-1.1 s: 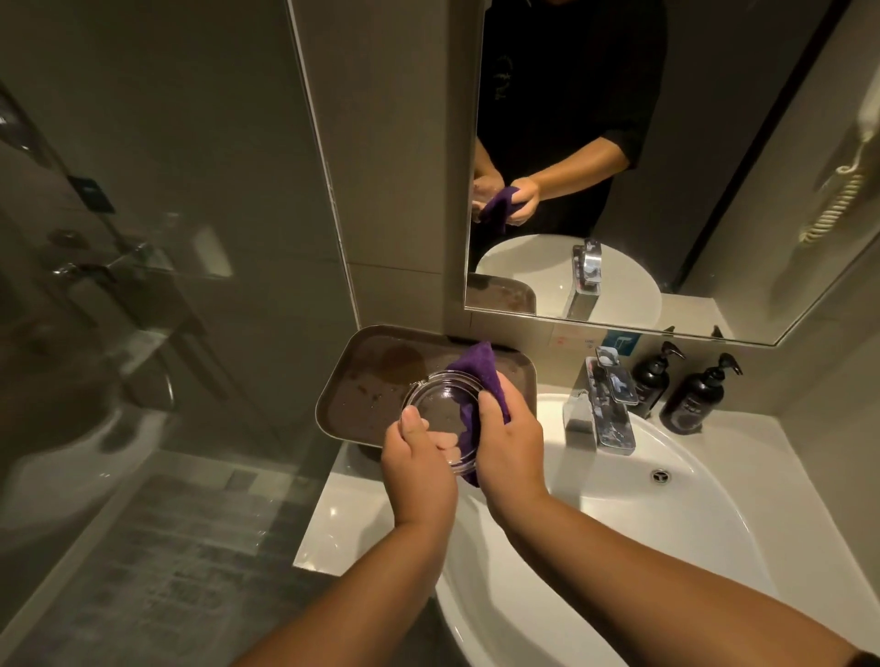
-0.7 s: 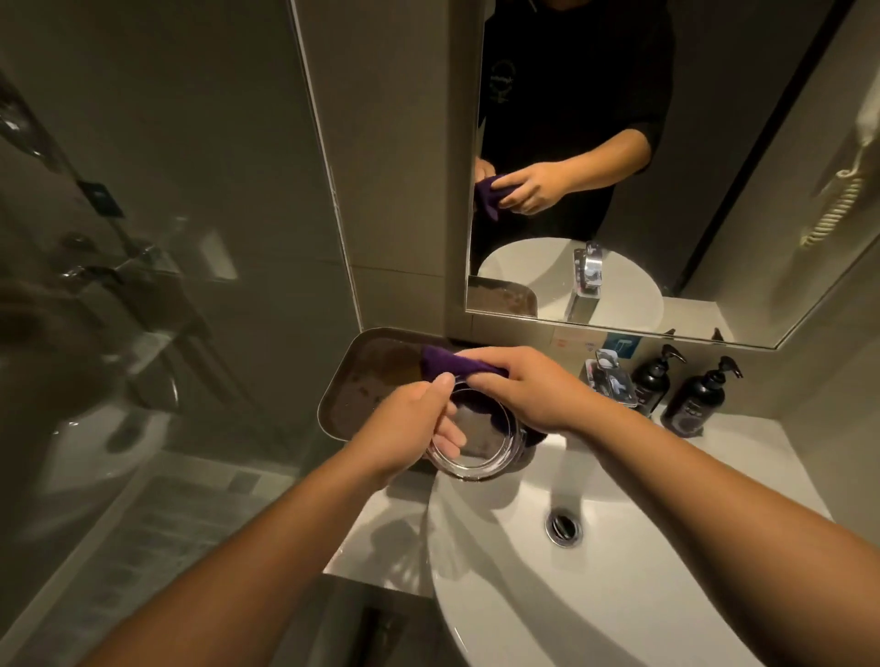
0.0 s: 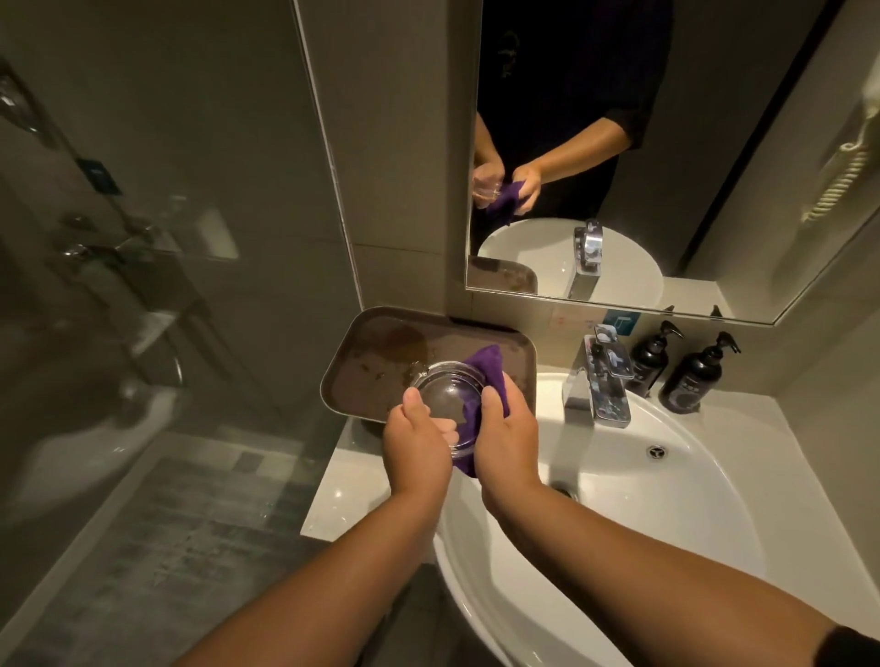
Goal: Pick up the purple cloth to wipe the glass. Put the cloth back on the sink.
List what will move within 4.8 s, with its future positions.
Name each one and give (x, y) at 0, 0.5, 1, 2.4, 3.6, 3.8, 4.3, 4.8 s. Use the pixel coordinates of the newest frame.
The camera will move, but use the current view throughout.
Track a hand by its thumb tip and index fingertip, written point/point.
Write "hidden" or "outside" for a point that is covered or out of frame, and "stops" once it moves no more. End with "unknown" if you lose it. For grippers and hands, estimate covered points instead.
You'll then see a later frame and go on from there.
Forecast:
clear round glass dish: (448, 406) (388, 471) (360, 497) (358, 502) stops
purple cloth: (484, 392) (416, 455) (383, 478) (386, 480) (526, 611) outside outside outside
left hand: (402, 391)/(429, 402) (352, 455)/(362, 489) (327, 477)/(326, 492) (324, 487)/(322, 483) (536, 542)/(536, 563) (600, 585)/(603, 600) outside outside
right hand: (490, 389)/(481, 367) (415, 443)/(429, 446) (394, 479)/(394, 471) (395, 473)/(398, 470) (536, 618)/(529, 574) outside/(601, 628) outside outside

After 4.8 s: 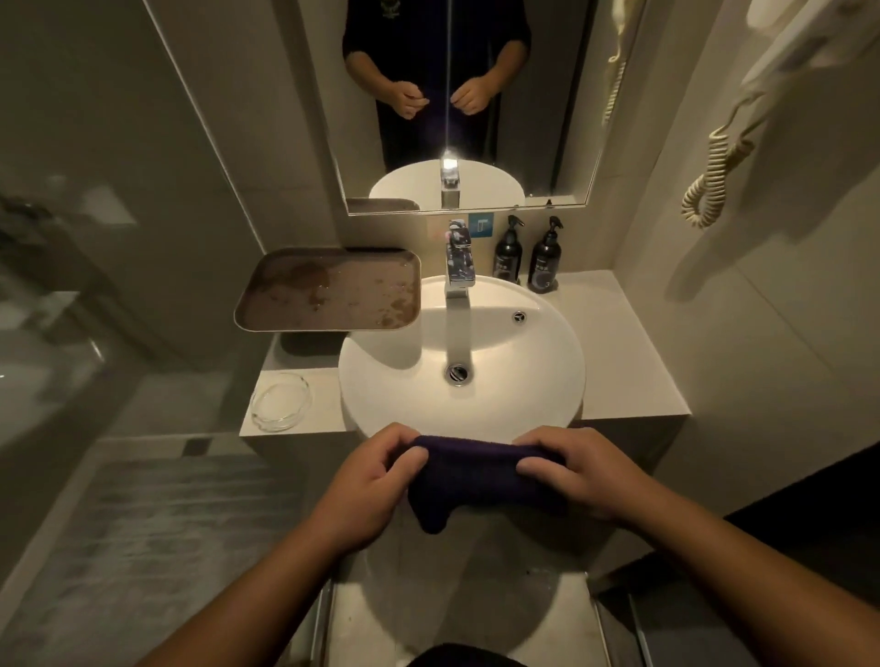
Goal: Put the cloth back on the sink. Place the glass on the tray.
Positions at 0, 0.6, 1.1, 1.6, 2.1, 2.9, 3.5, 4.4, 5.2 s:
clear round glass dish: (280, 403) (280, 403) (280, 403) (280, 403) (280, 403) (280, 403) (278, 401) (274, 286) (305, 267)
purple cloth: (472, 474) (461, 455) (460, 460) (461, 461) (444, 471) hidden hidden hidden hidden
left hand: (423, 448)/(431, 455) (423, 411)/(416, 418) (446, 477)/(441, 450) (439, 480)/(442, 449) (379, 456)/(346, 412) (259, 420)/(231, 391) (279, 416)/(247, 386) (274, 305)/(238, 269) (301, 278)/(277, 249)
right hand: (515, 462)/(502, 455) (489, 410)/(491, 410) (478, 484)/(475, 450) (478, 484)/(472, 450) (418, 440)/(418, 393) (267, 411)/(277, 370) (281, 423)/(277, 367) (276, 313)/(275, 256) (303, 283)/(312, 240)

